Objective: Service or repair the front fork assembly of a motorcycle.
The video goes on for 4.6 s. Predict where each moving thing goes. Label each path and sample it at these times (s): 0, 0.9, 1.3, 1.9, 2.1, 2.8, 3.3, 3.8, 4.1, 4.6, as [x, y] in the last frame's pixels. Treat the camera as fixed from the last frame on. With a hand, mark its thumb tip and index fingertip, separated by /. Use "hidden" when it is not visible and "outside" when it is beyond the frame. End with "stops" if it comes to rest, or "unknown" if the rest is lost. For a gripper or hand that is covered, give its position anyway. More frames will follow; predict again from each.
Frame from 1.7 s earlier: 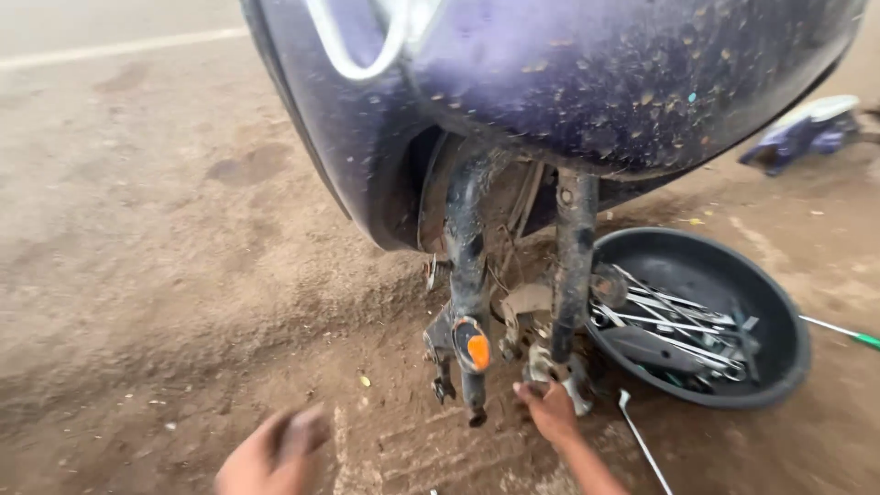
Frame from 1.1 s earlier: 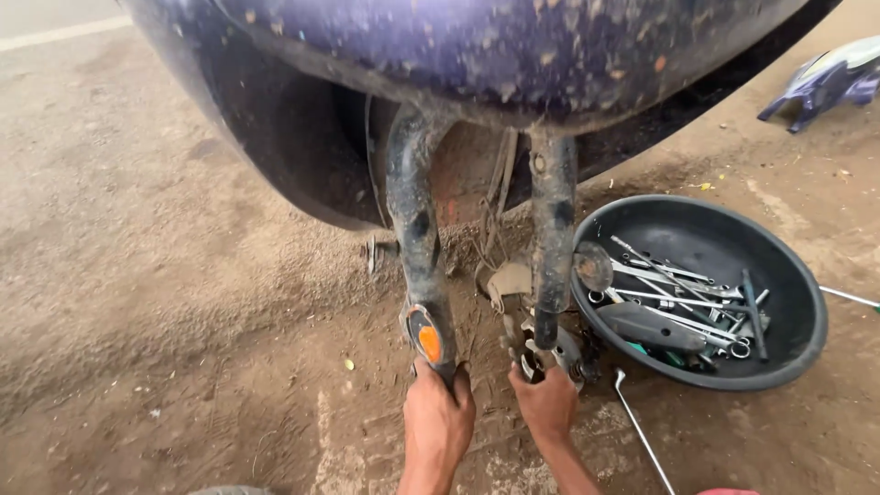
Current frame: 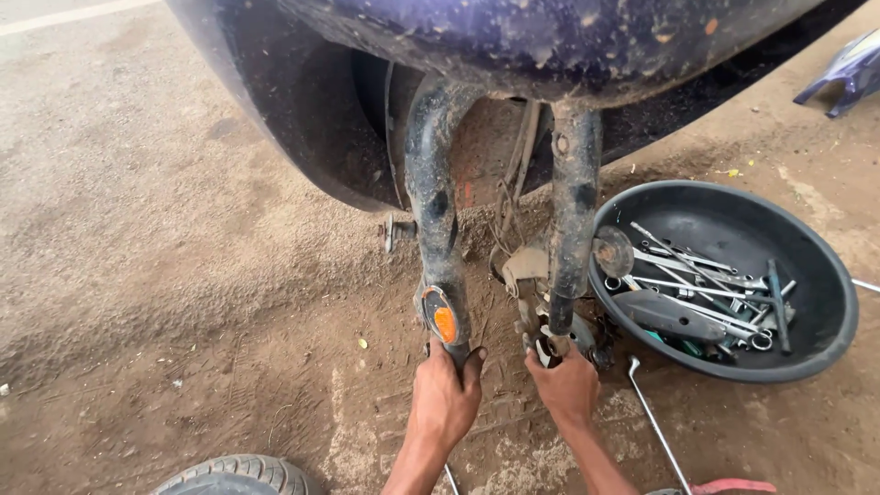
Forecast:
grey oval fork cover: [668, 316] [668, 316] [668, 316] [668, 316] [668, 316] [668, 316] [668, 316] [668, 316] [668, 316] [649, 308]
scooter front fork with orange reflectors: [437, 227] [430, 221] [455, 219] [322, 225] [346, 242] [397, 211] [363, 208] [352, 214] [332, 215] [307, 232]
left hand: [475, 352]/[457, 351] [470, 358]/[455, 360] [403, 357]/[400, 344] [387, 336]/[398, 344] [406, 330]/[387, 320] [394, 322]/[396, 328] [398, 325]/[395, 330] [398, 322]/[390, 318] [404, 323]/[402, 320] [403, 331]/[408, 329]
right hand: [530, 354]/[544, 358] [531, 356]/[546, 359] [485, 363]/[479, 352] [479, 360]/[477, 379] [500, 362]/[498, 376] [514, 367]/[508, 375] [503, 398]/[499, 391] [783, 264]/[778, 253] [729, 284]/[725, 276] [657, 317]/[659, 299]

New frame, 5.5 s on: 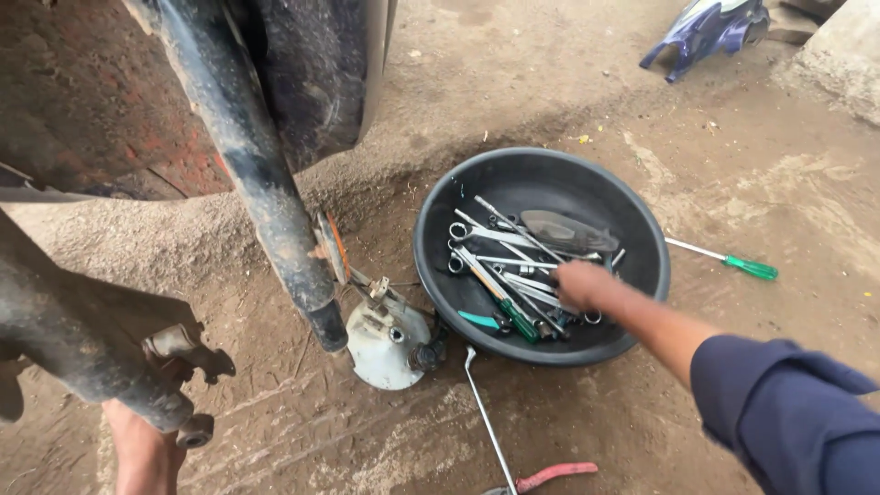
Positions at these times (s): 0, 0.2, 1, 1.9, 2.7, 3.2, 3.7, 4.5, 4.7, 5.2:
silver offset ring spanner: hidden hidden [542, 265] [543, 256] [558, 247] [573, 226] [597, 214] [601, 210] [575, 215] [343, 369]
grey oval fork cover: [568, 231] [568, 231] [568, 231] [568, 231] [568, 231] [572, 186] [554, 230] stops
scooter front fork with orange reflectors: [48, 323] [48, 322] [74, 344] [62, 338] hidden hidden hidden [112, 227] [106, 216] [185, 182]
right hand: [559, 290]/[560, 287] [568, 296]/[568, 294] [561, 279]/[565, 271] [588, 271]/[572, 260] [571, 263]/[565, 260] [589, 238]/[573, 222] [607, 229]/[596, 215] [603, 219]/[615, 224] [579, 226]/[584, 235] [353, 385]/[344, 368]

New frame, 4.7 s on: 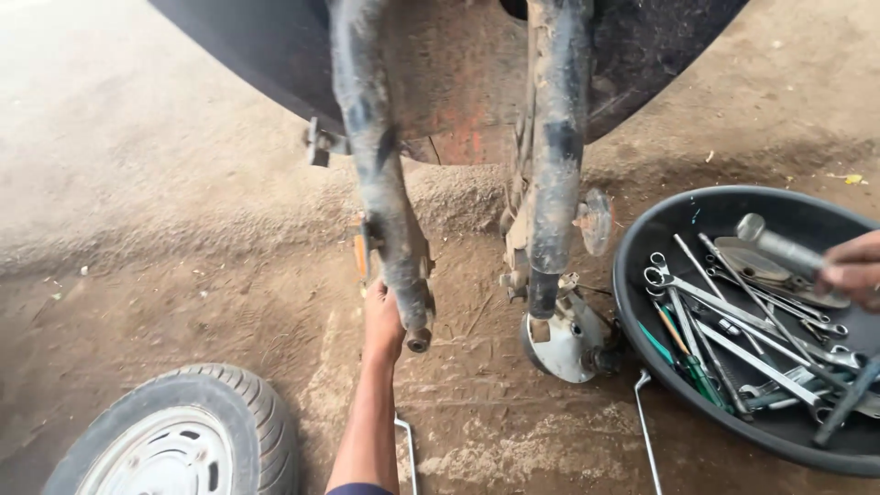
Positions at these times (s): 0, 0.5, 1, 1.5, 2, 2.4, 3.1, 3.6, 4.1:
silver offset ring spanner: [811, 261] [519, 337] [468, 334] [443, 317] [453, 330] [470, 412] [483, 405] [464, 352] [459, 332]
scooter front fork with orange reflectors: [380, 165] [436, 149] [430, 151] [396, 165] [394, 171] [400, 170] [398, 169] [398, 171] [388, 168]
left hand: [402, 275]/[413, 274] [394, 281]/[409, 272] [380, 280]/[382, 272] [384, 277]/[393, 272] [384, 279]/[389, 268] [387, 277]/[387, 266] [387, 279]/[392, 269] [386, 278]/[402, 266] [385, 276]/[401, 267]
right hand: [815, 275]/[817, 288] [529, 353]/[520, 337] [462, 327]/[458, 307] [441, 333]/[446, 309] [467, 346]/[456, 344] [454, 391]/[468, 379] [474, 403]/[491, 393] [452, 334]/[449, 326] [447, 302]/[441, 327]

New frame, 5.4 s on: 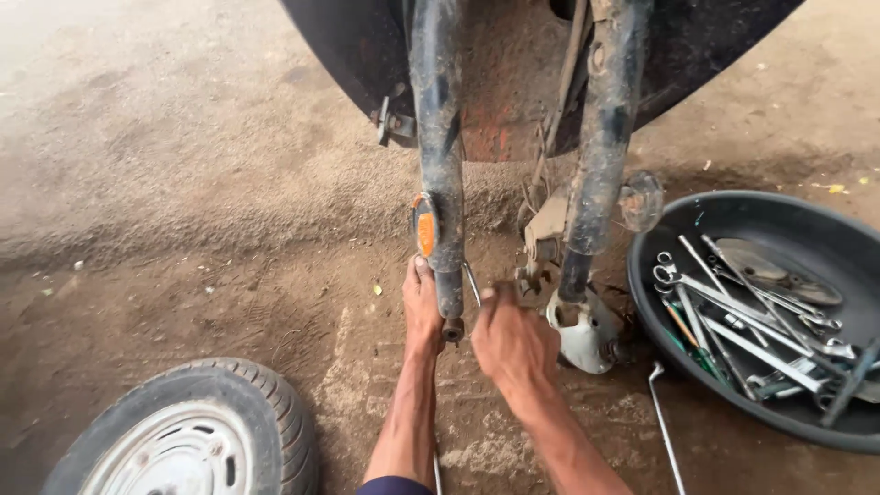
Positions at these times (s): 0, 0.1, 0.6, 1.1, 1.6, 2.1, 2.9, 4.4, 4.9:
silver offset ring spanner: [477, 297] [469, 308] [483, 314] [476, 314] [490, 293] [478, 293] [492, 311] [489, 298] [487, 297]
scooter front fork with orange reflectors: [440, 158] [428, 159] [427, 138] [431, 148] [428, 147] [428, 154] [429, 149] [438, 139] [428, 136]
right hand: [485, 296]/[492, 310] [476, 305]/[488, 334] [501, 303]/[511, 310] [474, 332]/[472, 334] [481, 307]/[484, 313] [470, 310]/[487, 308] [521, 205]/[546, 261] [479, 325]/[480, 305] [487, 311]/[492, 287]

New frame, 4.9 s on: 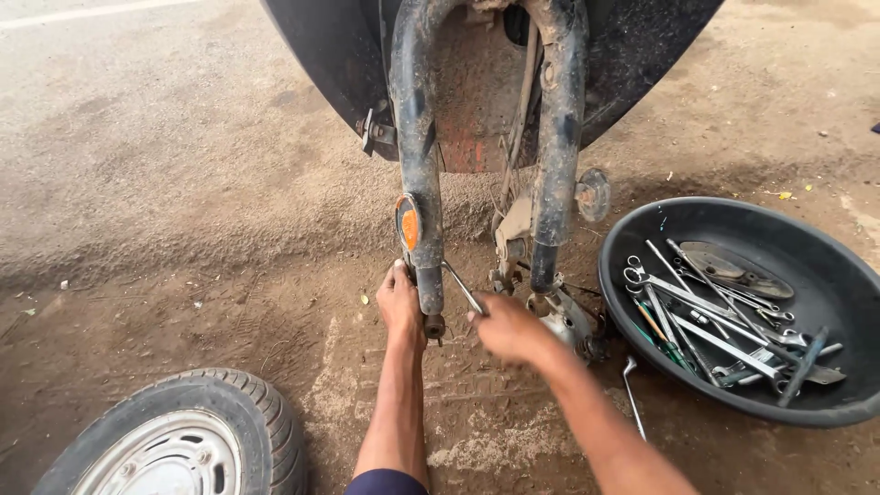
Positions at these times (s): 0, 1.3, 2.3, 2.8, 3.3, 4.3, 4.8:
silver offset ring spanner: [473, 302] [457, 314] [475, 282] [462, 317] [485, 317] [482, 291] [462, 322]
scooter front fork with orange reflectors: [418, 158] [420, 170] [416, 165] [413, 176] [416, 166] [420, 173] [415, 174]
right hand: [472, 315]/[478, 294] [460, 333]/[460, 336] [470, 290]/[486, 300] [464, 340]/[469, 338] [472, 333]/[482, 331] [463, 287]/[470, 283] [452, 307]/[465, 298]

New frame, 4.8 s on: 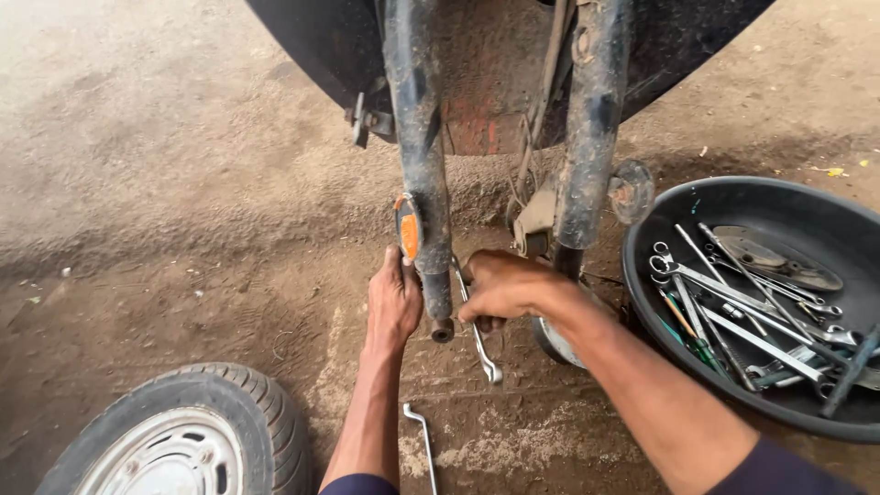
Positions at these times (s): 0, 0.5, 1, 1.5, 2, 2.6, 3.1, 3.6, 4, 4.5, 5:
silver offset ring spanner: [474, 326] [477, 321] [463, 306] hidden hidden hidden hidden [484, 322] [485, 329] [506, 316] [507, 300]
scooter front fork with orange reflectors: [422, 158] [402, 163] [413, 167] [437, 158] [441, 151] [441, 159] [437, 152] [421, 166] [392, 175] [428, 166] [441, 153]
left hand: [404, 257]/[412, 264] [396, 274]/[400, 281] [412, 256]/[404, 244] [405, 257]/[415, 271] [406, 249]/[416, 268] [410, 255]/[416, 275] [409, 254]/[420, 266] [424, 252]/[426, 258] [409, 263]/[414, 268] [405, 263]/[415, 274] [402, 256]/[409, 272]
right hand: [464, 311]/[477, 299] [460, 327]/[465, 306] [457, 330]/[459, 321] [463, 233]/[456, 219] [455, 211]/[457, 199] [437, 254]/[446, 223] [446, 235]/[445, 218] [473, 289]/[483, 276] [468, 293]/[477, 281] [469, 283]/[475, 290] [477, 269]/[476, 281]

